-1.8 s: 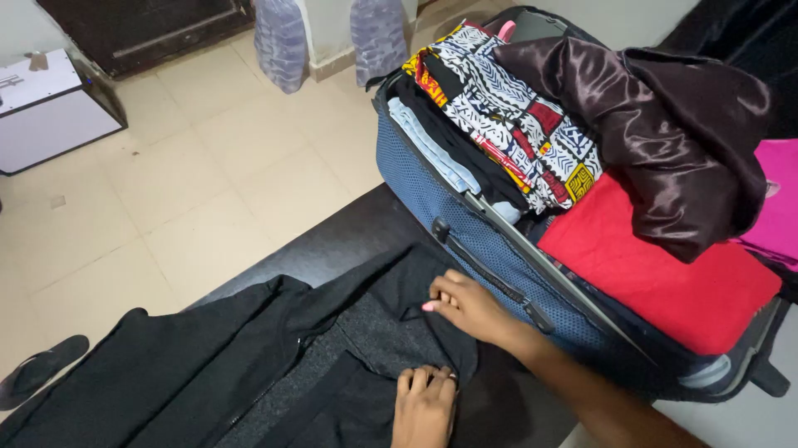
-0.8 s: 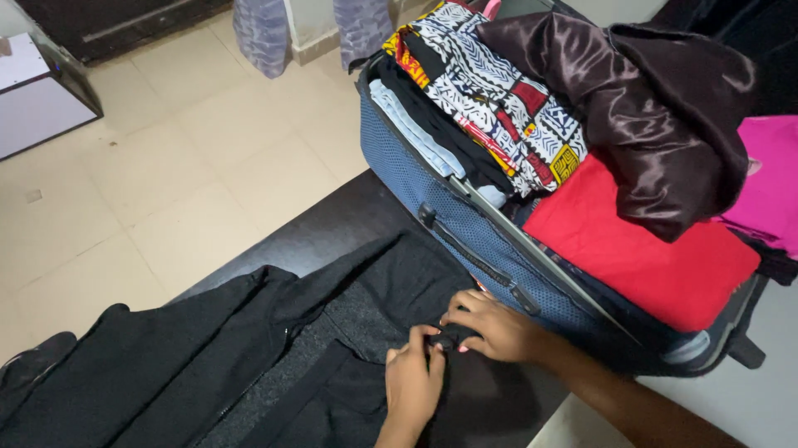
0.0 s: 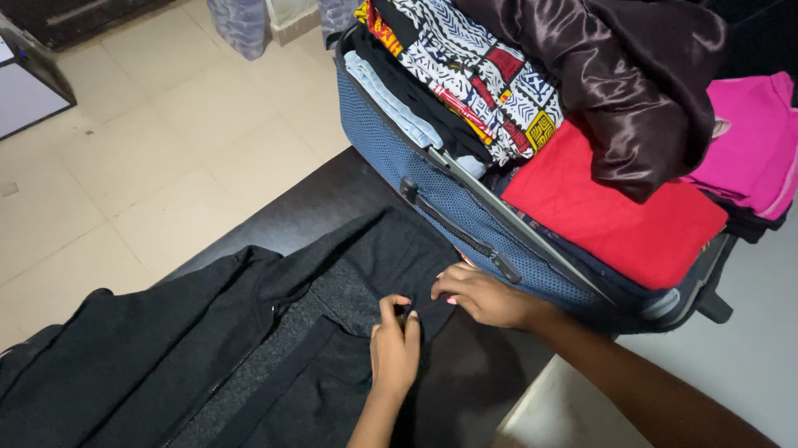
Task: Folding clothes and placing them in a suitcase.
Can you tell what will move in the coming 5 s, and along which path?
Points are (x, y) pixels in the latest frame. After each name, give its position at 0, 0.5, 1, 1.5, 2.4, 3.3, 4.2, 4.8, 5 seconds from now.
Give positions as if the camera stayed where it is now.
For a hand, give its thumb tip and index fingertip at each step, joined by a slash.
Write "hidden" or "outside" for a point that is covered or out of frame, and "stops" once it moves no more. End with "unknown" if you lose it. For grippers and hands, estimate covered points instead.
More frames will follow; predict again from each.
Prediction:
black zip-up hoodie: (224, 361) (226, 355) (223, 352) (225, 359) (210, 375) (210, 398) (195, 363) (197, 351) (207, 352)
left hand: (413, 314)/(403, 300) (417, 317)/(415, 307) (435, 319)/(423, 315) (414, 308)/(389, 298) (347, 371)/(308, 343) (416, 430)/(411, 399) (262, 325)/(213, 288) (253, 325)/(201, 293) (272, 289)/(253, 263)
right hand: (450, 304)/(437, 299) (446, 304)/(442, 296) (437, 291)/(435, 288) (425, 276)/(434, 271) (383, 304)/(370, 271) (366, 346)/(353, 294) (289, 294)/(257, 264) (389, 230)/(389, 214) (449, 266)/(460, 261)

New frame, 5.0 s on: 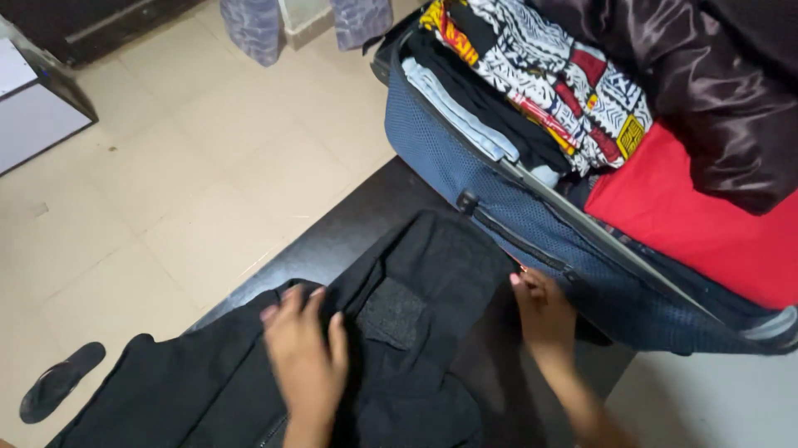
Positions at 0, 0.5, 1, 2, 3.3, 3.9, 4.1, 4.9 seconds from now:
black zip-up hoodie: (274, 386) (290, 382) (289, 381) (252, 403) (279, 407) (239, 431) (247, 424) (271, 395)
left hand: (338, 317)/(316, 290) (409, 263)/(359, 238) (411, 290)/(399, 268) (358, 274)/(344, 265) (340, 312)/(365, 298) (331, 348)/(325, 331) (371, 329)/(355, 299) (393, 302)/(369, 262)
right hand: (514, 282)/(525, 275) (492, 281)/(503, 256) (506, 264)/(497, 245) (398, 329)/(402, 281) (442, 384)/(457, 357) (391, 430)/(385, 387) (376, 413)/(379, 365) (414, 353)/(416, 306)

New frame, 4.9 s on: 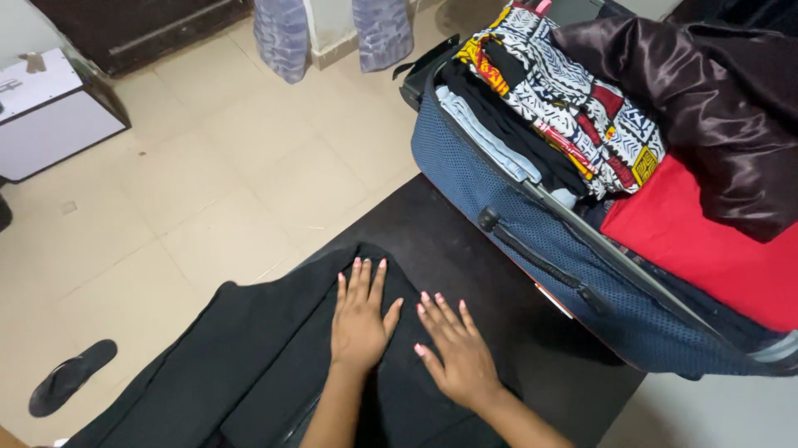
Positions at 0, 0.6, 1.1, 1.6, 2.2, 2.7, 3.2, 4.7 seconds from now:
black zip-up hoodie: (281, 386) (353, 326) (349, 331) (342, 359) (357, 384) (357, 384) (354, 387) (351, 376)
left hand: (400, 301)/(379, 262) (468, 252)/(451, 215) (471, 259)/(451, 220) (409, 399)/(385, 357) outside outside outside outside
right hand: (418, 349)/(422, 304) (481, 307)/(470, 277) (482, 310)/(475, 274) (479, 310)/(473, 274) (479, 439)/(466, 374) outside/(512, 447) (515, 427)/(514, 414) (508, 336)/(519, 323)

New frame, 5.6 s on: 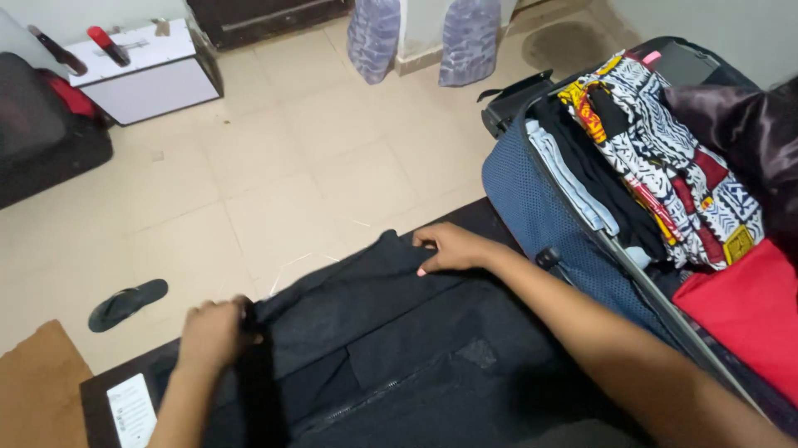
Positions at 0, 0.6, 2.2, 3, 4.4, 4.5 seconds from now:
black zip-up hoodie: (368, 367) (384, 404) (400, 404) (396, 405) (393, 397) (394, 398)
left hand: (255, 338)/(243, 314) (298, 434)/(301, 435) (543, 416)/(534, 355) unknown
right hand: (422, 275)/(418, 254) (488, 362)/(470, 350) (571, 404)/(564, 379) (450, 349)/(465, 357) (456, 399)/(482, 365) (462, 428)/(479, 373)

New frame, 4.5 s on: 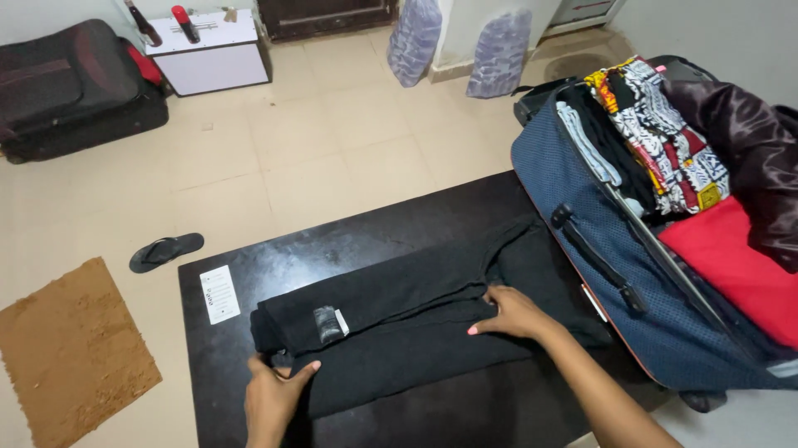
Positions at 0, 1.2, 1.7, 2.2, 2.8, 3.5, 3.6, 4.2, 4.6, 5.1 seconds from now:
black zip-up hoodie: (414, 317) (411, 322) (417, 317) (417, 313) (420, 316) (415, 299) (419, 300) (421, 304) (413, 309) (396, 316)
left hand: (315, 363)/(259, 357) (295, 401)/(270, 398) (417, 333)/(397, 295) (356, 336)/(361, 303) (385, 319)/(366, 285) (379, 328)/(359, 300) (376, 329)/(357, 299) (375, 334)/(357, 306) (379, 331)/(361, 305) (342, 340)/(324, 315)
right hand: (473, 331)/(489, 298) (482, 320)/(493, 296) (449, 319)/(447, 280) (480, 291)/(460, 273) (433, 285)/(438, 251) (414, 285)/(423, 255) (386, 295)/(393, 265) (485, 237)/(503, 209) (413, 324)/(426, 288) (374, 328)/(385, 289)

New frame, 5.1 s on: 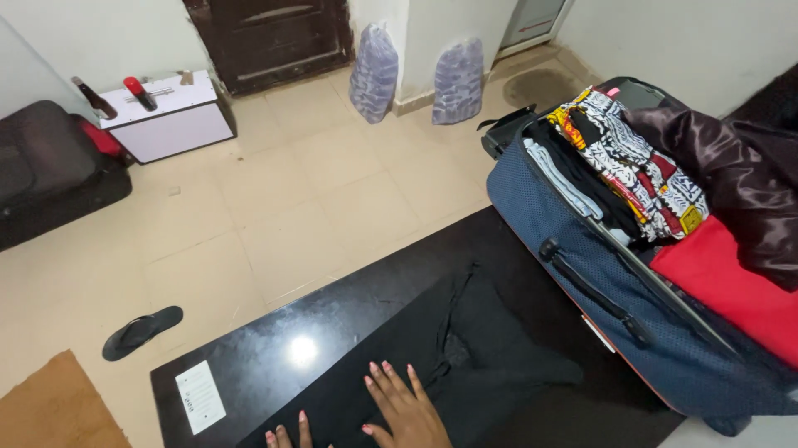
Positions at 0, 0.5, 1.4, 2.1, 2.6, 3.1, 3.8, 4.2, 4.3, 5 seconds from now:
black zip-up hoodie: (393, 392) (387, 415) (407, 392) (418, 374) (431, 378) (427, 378) (418, 386) (401, 399) (402, 401) (393, 416)
left hand: (337, 426)/(314, 401) (359, 430)/(327, 400) (381, 403)/(352, 392) unknown
right hand: (370, 420)/(376, 371) (378, 419)/(369, 384) (395, 409)/(380, 388) (489, 339)/(501, 325) (548, 379)/(544, 369) (536, 370)/(547, 366) (469, 400)/(473, 376) (454, 397)/(459, 400) (454, 398)/(460, 402) (463, 404)/(461, 410)

